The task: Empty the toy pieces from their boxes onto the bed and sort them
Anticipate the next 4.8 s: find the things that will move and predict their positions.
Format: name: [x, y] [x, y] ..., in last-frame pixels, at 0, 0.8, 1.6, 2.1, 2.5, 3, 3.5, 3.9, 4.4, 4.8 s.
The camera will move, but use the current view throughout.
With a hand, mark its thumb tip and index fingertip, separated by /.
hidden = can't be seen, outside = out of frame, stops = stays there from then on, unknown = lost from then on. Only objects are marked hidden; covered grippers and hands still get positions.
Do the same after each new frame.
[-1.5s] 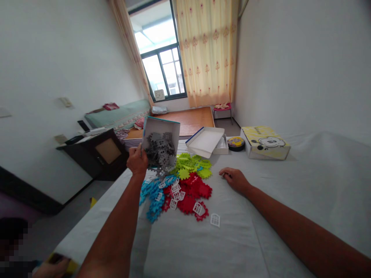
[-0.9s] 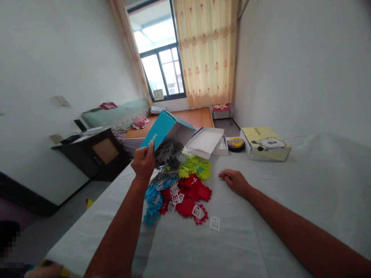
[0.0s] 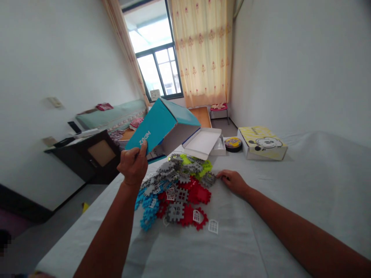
teal shoebox: [165, 127] hidden [184, 148] [247, 196] [249, 218] [248, 232] [245, 217] [271, 181] [310, 149] [299, 151]
blue shoebox lid: [202, 143] [201, 144] [221, 116] [340, 157] [258, 192] [269, 211] [262, 201] [292, 164] [310, 134] [296, 136]
right hand: [224, 179]/[217, 179] [214, 167]/[207, 159] [242, 125]/[241, 120] [304, 186]/[300, 173] [245, 211]/[237, 199] outside [289, 206]/[281, 183] [319, 170]/[306, 158] [332, 134]/[328, 139] [309, 140]/[307, 143]

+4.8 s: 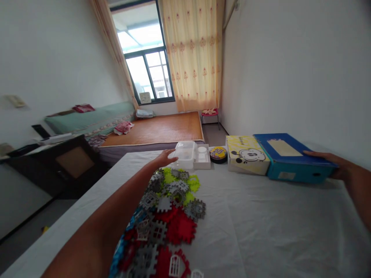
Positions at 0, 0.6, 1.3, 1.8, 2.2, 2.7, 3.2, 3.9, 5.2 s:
teal shoebox: [293, 167] [266, 166] [268, 168] stops
blue shoebox lid: [288, 149] [261, 150] stops
pile of colorful interlocking toy pieces: [162, 216] [162, 216] [162, 216] [155, 223] [151, 236] [153, 234] [183, 231] [199, 235] [200, 232]
left hand: [178, 160]/[175, 153] [160, 163]/[162, 157] [166, 170]/[170, 161] [121, 194]/[128, 189] [117, 193]/[130, 187] [125, 200]/[134, 192] [182, 196]/[187, 192] [145, 164]/[147, 166] [115, 233]/[119, 228]
right hand: [302, 154]/[300, 158] [274, 152]/[271, 156] [199, 185]/[196, 175] [175, 182]/[181, 172] [144, 189]/[148, 180] outside/[155, 232] [228, 229]/[221, 215] [258, 203]/[250, 195] [260, 202]/[250, 195]

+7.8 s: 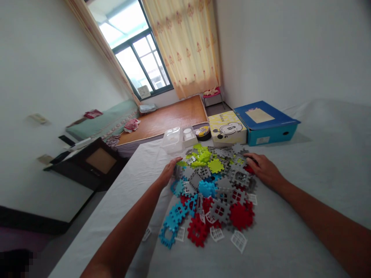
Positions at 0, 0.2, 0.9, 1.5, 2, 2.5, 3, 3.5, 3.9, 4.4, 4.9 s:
pile of colorful interlocking toy pieces: [212, 189] [211, 189] [213, 191] [209, 191] [209, 191] [208, 194] [202, 203] stops
gray toy frame piece: hidden hidden hidden hidden hidden hidden hidden hidden [237, 162] [268, 148] [266, 148]
left hand: [176, 159]/[183, 159] [181, 150]/[194, 149] [179, 186]/[182, 178] [167, 171]/[171, 167] [164, 169]/[169, 165] [178, 175]/[184, 169] [176, 173]/[184, 168] [174, 173]/[181, 170] stops
right hand: [248, 160]/[243, 156] [248, 160]/[243, 156] [251, 158]/[244, 151] [236, 140]/[227, 133] [266, 143]/[259, 141] [230, 160]/[226, 154] [226, 178]/[222, 164] [245, 149]/[242, 150] [236, 167]/[233, 161] [279, 147]/[279, 142] [225, 166]/[227, 156]

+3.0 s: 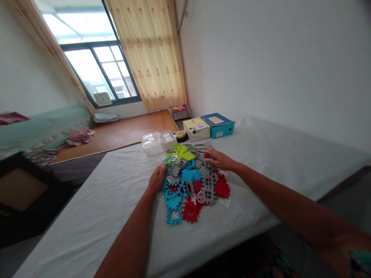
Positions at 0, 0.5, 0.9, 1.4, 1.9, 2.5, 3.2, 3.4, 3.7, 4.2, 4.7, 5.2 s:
gray toy frame piece: hidden hidden [210, 152] [226, 143] stops
gray toy window piece: hidden hidden hidden hidden hidden [209, 148] [217, 136] [219, 135] [220, 134] [219, 149] stops
gray toy tile: hidden hidden hidden hidden hidden [197, 147] [203, 139] [202, 143] stops
right hand: [205, 160]/[201, 152] [215, 141]/[213, 143] [210, 154]/[207, 152] [232, 141]/[231, 138] [202, 157]/[202, 151] [211, 153]/[207, 145] [222, 140]/[221, 136] [227, 138]/[227, 136] [229, 138]/[229, 136] [222, 143]/[221, 142] [221, 141]/[220, 141] [227, 137]/[227, 136]

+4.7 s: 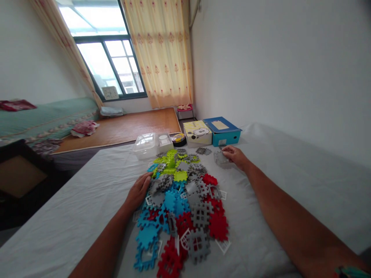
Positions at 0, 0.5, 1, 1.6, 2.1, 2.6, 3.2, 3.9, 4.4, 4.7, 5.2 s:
gray toy window piece: [219, 161] [219, 161] [219, 161] [219, 161] [219, 161] [219, 161] [222, 150] [222, 153] [224, 153] hidden hidden
gray toy tile: [202, 151] [202, 151] [202, 151] [202, 151] [202, 151] [202, 151] [202, 151] [202, 151] [201, 152] [215, 142] [221, 153]
right hand: [223, 153]/[222, 152] [231, 149]/[231, 147] [242, 145]/[242, 141] [220, 150]/[226, 147] [228, 152]/[231, 146] [207, 150]/[205, 144] [221, 151]/[217, 148] [218, 155]/[221, 145] [201, 155]/[198, 151] [211, 147]/[211, 143] [229, 150]/[233, 146]

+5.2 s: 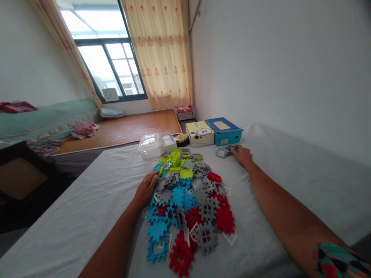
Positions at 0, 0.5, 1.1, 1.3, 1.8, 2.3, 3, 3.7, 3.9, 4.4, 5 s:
gray toy tile: hidden hidden [200, 160] [202, 160] [224, 145] [228, 148] [228, 148] hidden hidden hidden hidden
small gray toy panel: hidden hidden hidden hidden [220, 154] [211, 153] [211, 153] [211, 153] [211, 153] hidden hidden
gray toy tile: hidden hidden hidden hidden hidden hidden [194, 164] [223, 148] [217, 148] stops
right hand: [232, 149]/[235, 145] [214, 151]/[212, 148] [201, 163]/[197, 161] [203, 160]/[200, 160] [225, 145]/[225, 144] [221, 152]/[219, 155] [194, 169]/[191, 164] [230, 145]/[233, 142] [226, 147]/[228, 141] [207, 159]/[201, 156] [208, 159]/[203, 156]

